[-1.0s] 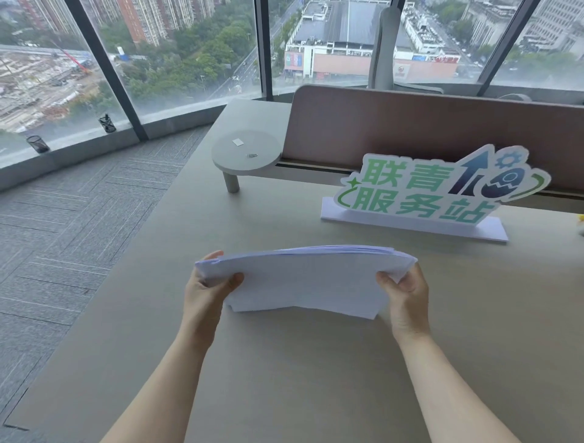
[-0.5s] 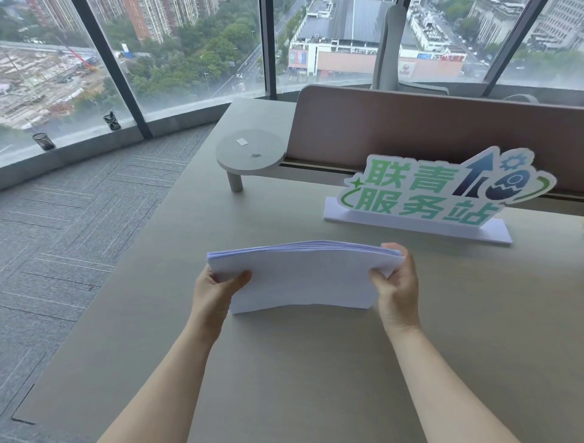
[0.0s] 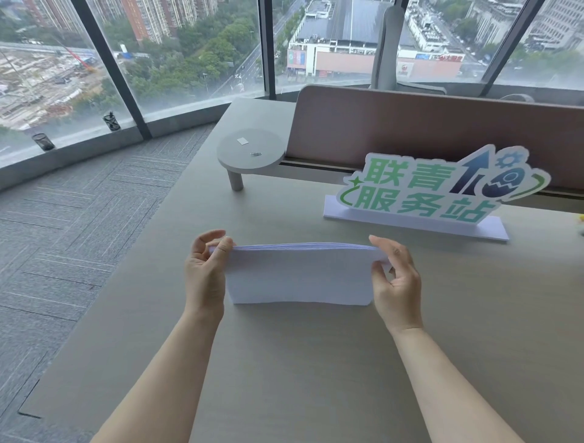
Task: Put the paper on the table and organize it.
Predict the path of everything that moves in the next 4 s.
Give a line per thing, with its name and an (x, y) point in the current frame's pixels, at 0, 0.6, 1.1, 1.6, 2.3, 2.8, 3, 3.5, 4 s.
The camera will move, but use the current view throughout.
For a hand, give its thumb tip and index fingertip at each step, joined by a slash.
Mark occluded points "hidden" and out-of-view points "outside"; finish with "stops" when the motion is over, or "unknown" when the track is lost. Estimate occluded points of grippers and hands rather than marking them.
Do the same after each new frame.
stack of white paper: (301, 273) (302, 272) (300, 287) (297, 271) (254, 245) (204, 238) (201, 233) (207, 239) (209, 241)
left hand: (230, 239)/(227, 235) (244, 269)/(240, 259) (251, 306)/(247, 296) (247, 304)/(245, 303) (192, 279)/(189, 278) (143, 258)/(140, 261) (147, 250)/(145, 252) (155, 250)/(153, 256) (158, 252)/(148, 254)
right hand: (378, 265)/(370, 238) (366, 272)/(365, 262) (353, 305)/(349, 297) (354, 304)/(346, 303) (320, 283)/(312, 281) (259, 268)/(256, 273) (253, 263)/(246, 264) (254, 265)/(250, 266) (256, 265)/(266, 274)

